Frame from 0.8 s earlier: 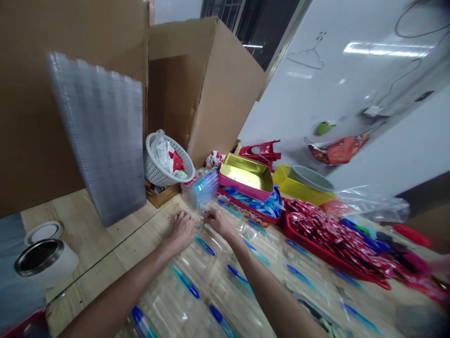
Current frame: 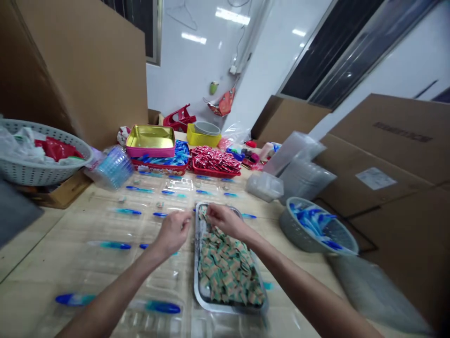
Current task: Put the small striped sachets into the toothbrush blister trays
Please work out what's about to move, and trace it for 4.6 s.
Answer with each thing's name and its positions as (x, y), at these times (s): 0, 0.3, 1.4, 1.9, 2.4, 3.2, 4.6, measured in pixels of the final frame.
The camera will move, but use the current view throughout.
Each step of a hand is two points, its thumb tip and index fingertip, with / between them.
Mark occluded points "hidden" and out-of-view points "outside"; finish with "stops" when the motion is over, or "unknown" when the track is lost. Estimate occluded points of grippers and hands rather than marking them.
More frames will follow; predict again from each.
second stack of striped sachets: hidden hidden (248, 248) (257, 254) (249, 268) (252, 253) (235, 279)
left hand: (187, 222)/(192, 219) (208, 240)/(213, 236) (244, 255)/(237, 253) (257, 271)/(241, 268) (255, 274)/(240, 268) (243, 268)/(238, 265) (234, 293)/(238, 273)
right hand: (207, 217)/(207, 223) (230, 241)/(224, 241) (253, 253)/(250, 247) (259, 256)/(256, 251) (249, 271)/(246, 271) (255, 253)/(251, 256) (242, 283)/(236, 277)

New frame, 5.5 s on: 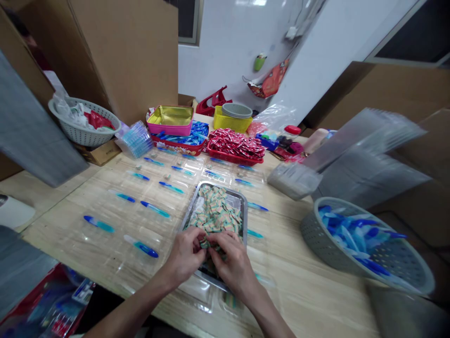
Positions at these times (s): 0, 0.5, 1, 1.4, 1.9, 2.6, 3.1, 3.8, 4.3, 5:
second stack of striped sachets: (205, 243) (207, 239) (173, 211) (119, 173) (114, 179) (117, 182) stops
left hand: (200, 251)/(208, 240) (201, 245)/(209, 230) (172, 219)/(173, 204) (107, 187)/(110, 189) (92, 199)/(99, 203) (100, 204)/(105, 209) (101, 205)/(107, 209) (161, 226)/(161, 225) (182, 241)/(196, 235) (185, 239)/(188, 243)
right hand: (214, 245)/(205, 242) (211, 244)/(205, 236) (175, 213)/(176, 215) (121, 177)/(123, 175) (118, 179)/(115, 180) (119, 181)/(119, 186) (118, 180)/(117, 182) (185, 208)/(184, 210) (199, 240)/(197, 241) (206, 235)/(205, 237)

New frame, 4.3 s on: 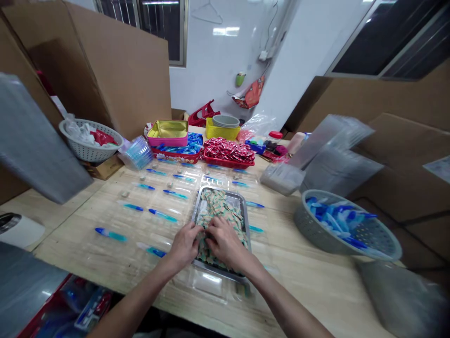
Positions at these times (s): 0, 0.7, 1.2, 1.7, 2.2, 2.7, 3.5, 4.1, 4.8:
third stack of striped sachets: hidden (212, 231) (214, 230) (215, 224) (219, 223) (222, 223) (220, 231) (228, 228) (234, 227)
left hand: (194, 241)/(206, 234) (197, 238)/(200, 241) (205, 228)/(205, 227) (213, 222)/(207, 222) (216, 230)/(215, 225) (214, 232)/(215, 225) (213, 232)/(214, 233) (223, 231)/(222, 229) (216, 233)/(222, 230)
right hand: (210, 238)/(208, 239) (215, 232)/(215, 234) (218, 236)/(217, 237) (221, 231)/(216, 224) (223, 226)/(221, 227) (225, 225)/(226, 225) (223, 235)/(227, 233) (230, 231)/(232, 226) (234, 228)/(238, 223)

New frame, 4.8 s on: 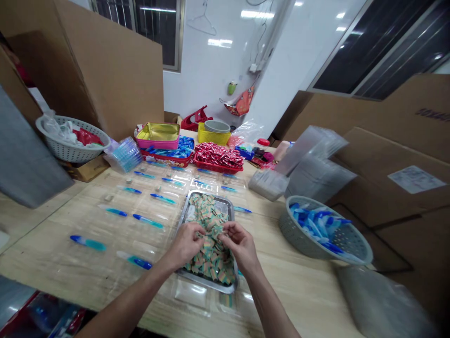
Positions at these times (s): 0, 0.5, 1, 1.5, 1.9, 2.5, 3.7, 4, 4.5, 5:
third stack of striped sachets: (219, 234) (208, 234) (211, 231) (206, 235) (205, 235) (214, 239) (204, 239) (182, 236) (131, 222) (140, 205)
left hand: (201, 240)/(207, 237) (207, 241)/(205, 234) (204, 238)/(199, 231) (204, 231)/(199, 233) (204, 241)/(203, 235) (208, 240)/(205, 238) (204, 246)/(204, 238) (184, 243)/(182, 239) (119, 239)/(122, 235) (104, 237)/(108, 240)
right hand: (219, 235)/(223, 229) (212, 239)/(213, 241) (213, 236)/(213, 234) (209, 237)/(208, 241) (213, 240)/(207, 238) (218, 240)/(215, 241) (209, 243)/(206, 244) (186, 241)/(184, 237) (131, 223)/(138, 221) (144, 205)/(142, 205)

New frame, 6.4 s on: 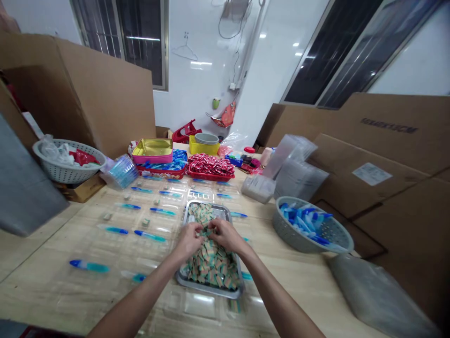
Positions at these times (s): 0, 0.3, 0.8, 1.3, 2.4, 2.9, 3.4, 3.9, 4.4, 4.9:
fourth stack of striped sachets: (208, 230) (214, 229) (223, 227) (216, 234) (215, 235) (209, 251) (211, 249) (214, 244) (213, 247) (212, 256)
left hand: (201, 238)/(204, 230) (207, 237)/(210, 234) (208, 233)/(208, 234) (211, 231)/(210, 231) (206, 241)/(210, 235) (202, 257)/(209, 252) (204, 257)/(210, 251) (206, 256)/(211, 255) (204, 255)/(210, 254) (206, 259)/(211, 252)
right hand: (212, 236)/(209, 231) (218, 236)/(213, 232) (223, 228)/(225, 225) (214, 237)/(218, 233) (218, 236)/(217, 234) (214, 254)/(212, 250) (218, 250)/(215, 245) (222, 243)/(220, 244) (219, 245)/(216, 247) (214, 264)/(213, 258)

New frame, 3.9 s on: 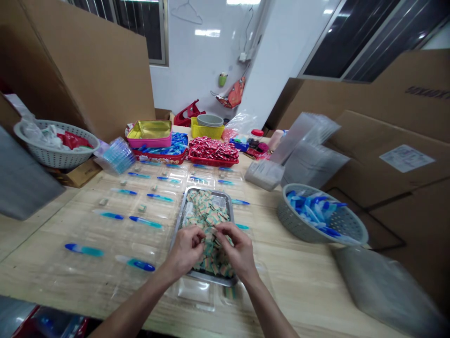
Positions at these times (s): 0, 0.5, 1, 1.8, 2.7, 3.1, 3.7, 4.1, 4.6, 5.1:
fourth stack of striped sachets: (210, 233) (209, 236) (207, 245) (205, 241) (207, 241) (205, 241) (205, 241) (203, 238) stops
left hand: (200, 244)/(205, 244) (199, 244)/(205, 243) (200, 248)/(206, 242) (199, 246)/(203, 244) (199, 246)/(204, 242) (205, 249)/(205, 242) (200, 246)/(205, 239) (200, 248)/(207, 232) stops
right hand: (218, 233)/(215, 233) (214, 234)/(211, 236) (209, 254)/(207, 248) (211, 242)/(210, 243) (211, 246)/(207, 242) (212, 248)/(206, 241) (208, 246)/(203, 242) (209, 245)/(201, 245) stops

